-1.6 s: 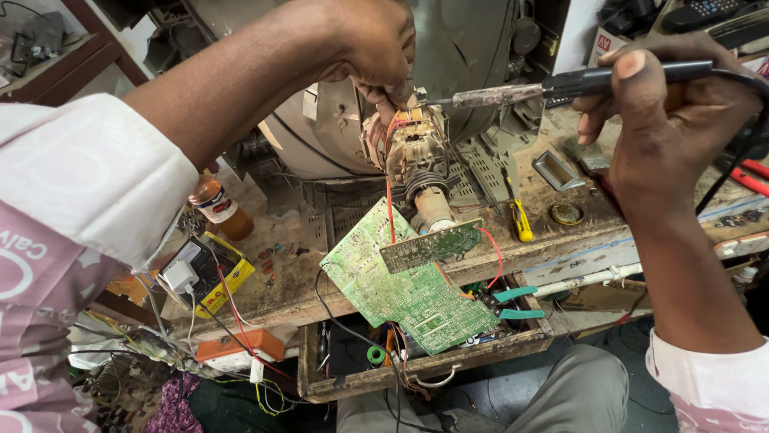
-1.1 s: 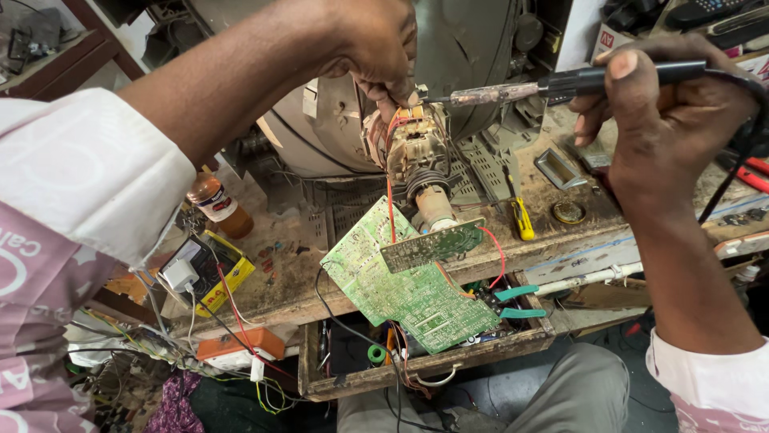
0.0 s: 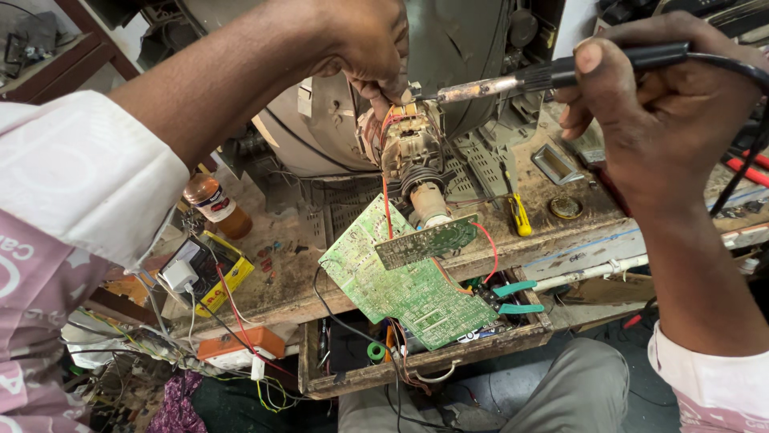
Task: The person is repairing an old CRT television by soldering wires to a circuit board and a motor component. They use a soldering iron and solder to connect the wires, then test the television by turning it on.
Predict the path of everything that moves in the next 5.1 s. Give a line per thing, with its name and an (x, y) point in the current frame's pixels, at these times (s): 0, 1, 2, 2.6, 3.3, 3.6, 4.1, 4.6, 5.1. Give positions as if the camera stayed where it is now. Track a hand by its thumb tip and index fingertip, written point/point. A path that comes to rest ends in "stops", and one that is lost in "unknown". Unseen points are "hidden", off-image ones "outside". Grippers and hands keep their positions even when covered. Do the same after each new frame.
black-handled soldering iron: (547, 76) (607, 94) (614, 98) (618, 105) (653, 105) (619, 212) (552, 80) outside (342, 25)
orange and red wire bundle: (384, 178) (384, 178) (384, 172) (385, 175) (387, 177) (384, 183) (382, 186) (375, 182) (369, 180)
left hand: (400, 92)/(391, 90) (397, 89)/(389, 83) (397, 93)/(391, 87) (393, 96)/(386, 92) (383, 94)/(370, 97) (378, 116)/(379, 110) (380, 113)/(374, 107) (359, 116)/(354, 111) (346, 122)/(341, 117)
right hand: (597, 58)/(590, 67) (679, 97)/(659, 100) (686, 95)/(665, 106) (690, 98)/(670, 112) (716, 159)/(696, 134) (651, 274)/(655, 238) (552, 146)/(569, 100) (412, 102)/(369, 23) (394, 115)/(334, 41)

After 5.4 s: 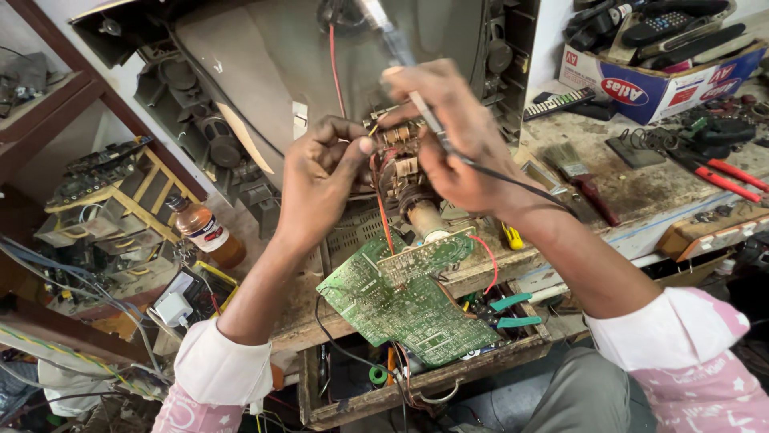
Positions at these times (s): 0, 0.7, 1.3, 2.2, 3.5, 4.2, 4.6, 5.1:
black-handled soldering iron: (402, 63) (521, 90) (521, 142) (518, 180) (473, 326) (519, 326) (504, 318) (502, 307)
large green circuit board: (401, 302) (401, 302) (401, 302) (401, 302) (371, 306) (408, 313) (404, 308) (408, 301)
left hand: (369, 142)/(366, 141) (381, 131)/(375, 131) (382, 133)/(375, 135) (385, 129)/(375, 121) unknown
right hand: (436, 126)/(399, 77) (509, 173)/(517, 122) (530, 188)/(524, 159) (554, 209)/(543, 174) (441, 360)/(466, 346) (479, 365)/(507, 351) (470, 358)/(493, 341) (466, 346)/(487, 328)

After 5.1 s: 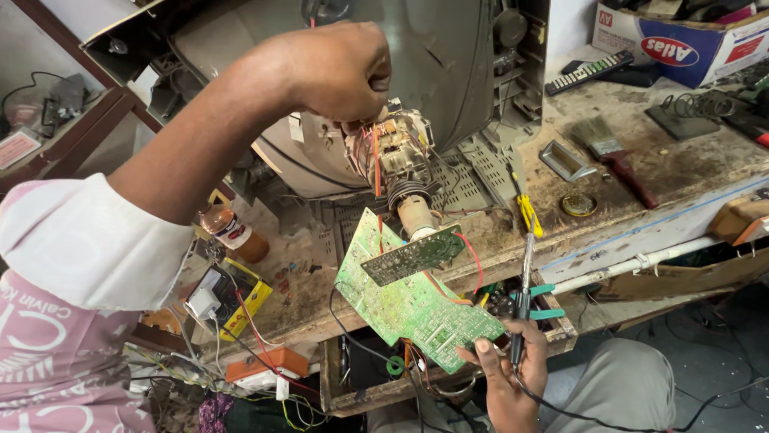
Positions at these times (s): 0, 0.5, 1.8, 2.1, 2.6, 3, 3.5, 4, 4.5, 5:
black-handled soldering iron: (523, 301) (499, 286) (638, 200) (542, 156) (509, 161) (508, 165) (505, 169) (507, 168) (502, 169) (498, 178)
large green circuit board: (411, 298) (397, 286) (425, 298) stops
left hand: (370, 107)/(353, 112) (375, 110)/(358, 115) (376, 116)/(368, 113) (378, 121)/(373, 114) (382, 120)/(380, 88) (380, 120)/(378, 105) (381, 125)/(376, 102) (382, 123)/(376, 112) (377, 118)/(372, 103) (378, 118)/(375, 103)
right hand: (483, 344)/(506, 324) (468, 325)/(486, 306) (671, 238)/(655, 215) (604, 164)/(579, 150) (551, 170)/(549, 151) (541, 177)/(542, 155) (542, 183)/(544, 159) (561, 177)/(540, 166) (565, 175)/(539, 159) (555, 194)/(532, 172)

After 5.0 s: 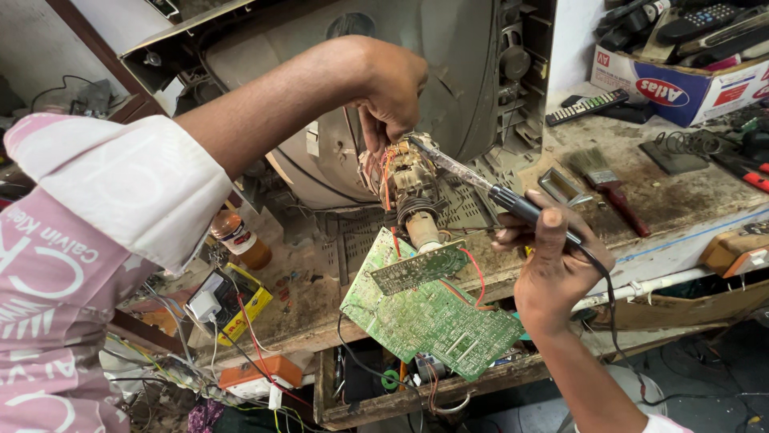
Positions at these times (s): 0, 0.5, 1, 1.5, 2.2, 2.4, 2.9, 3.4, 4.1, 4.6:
black-handled soldering iron: (505, 198) (505, 202) (550, 212) outside (746, 157) (713, 148) stops
large green circuit board: (425, 310) (425, 310) (425, 310) (425, 310) (425, 310) (425, 310) (425, 312) (413, 317) (395, 311) (387, 310)
orange and red wire bundle: (387, 203) (387, 204) (386, 201) (366, 203) (385, 202) (389, 204) (390, 204) (388, 205) (381, 211) (339, 229)
left hand: (391, 139)/(388, 125) (391, 137)/(388, 127) (394, 145)/(384, 133) (367, 139)/(371, 131) (388, 137)/(383, 135) (392, 133)/(390, 129) (395, 134)/(392, 128) (394, 131)/(394, 119) (379, 118)/(372, 121) (293, 251)/(295, 240)
right hand: (553, 217)/(532, 197) (556, 219)/(533, 200) (612, 239)/(582, 225) outside (755, 158)/(744, 163) (699, 196)/(679, 194) (541, 328)/(502, 300) (505, 336)/(494, 338) (507, 328)/(493, 319) (511, 323)/(493, 304)

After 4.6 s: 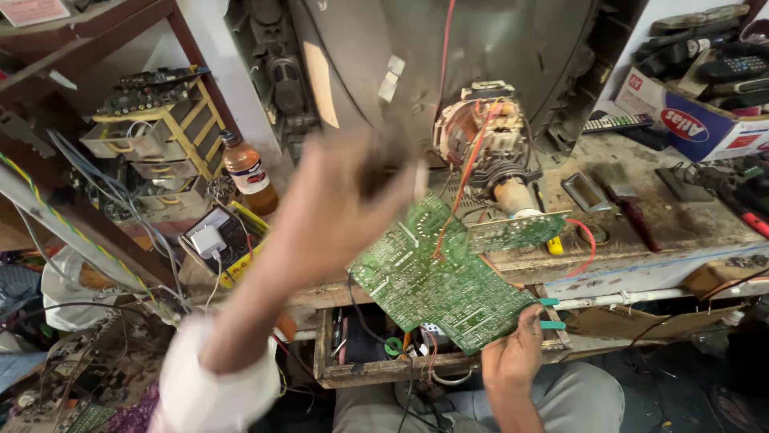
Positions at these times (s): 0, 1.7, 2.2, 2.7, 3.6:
large green circuit board: (439, 274) (447, 362) (432, 298) stops
left hand: (413, 191)/(407, 182) (397, 356)/(401, 354) (400, 350)/(404, 352) (399, 351)/(406, 355) (397, 357)/(400, 357)
right hand: (538, 309)/(519, 289) (563, 372)/(562, 363) outside/(428, 429) outside unknown

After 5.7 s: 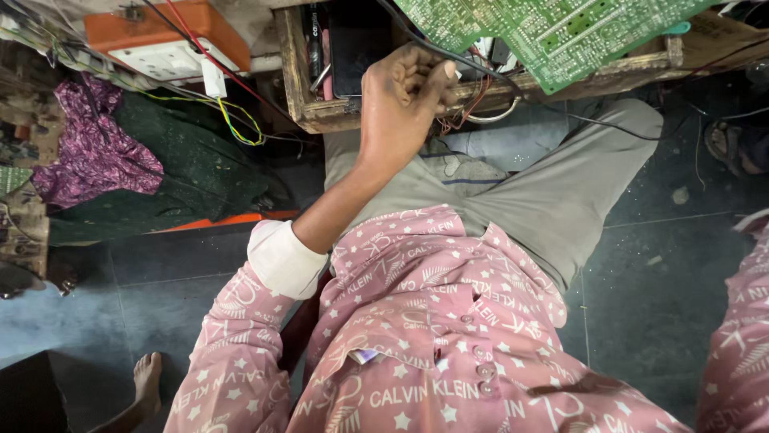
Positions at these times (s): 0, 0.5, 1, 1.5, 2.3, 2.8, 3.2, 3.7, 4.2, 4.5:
black power cord: (451, 58) (448, 59) (444, 64) (427, 64) (447, 59) (447, 56) (439, 55) (432, 67) (443, 58) (447, 59)
left hand: (452, 65)/(447, 71) (449, 67)/(450, 71) (444, 72)/(443, 77) (436, 77)/(436, 82) (447, 65)/(447, 71) (446, 64)/(448, 68) (442, 68)/(444, 69) (429, 77)/(429, 82) (443, 70)/(442, 75) (444, 67)/(446, 72)

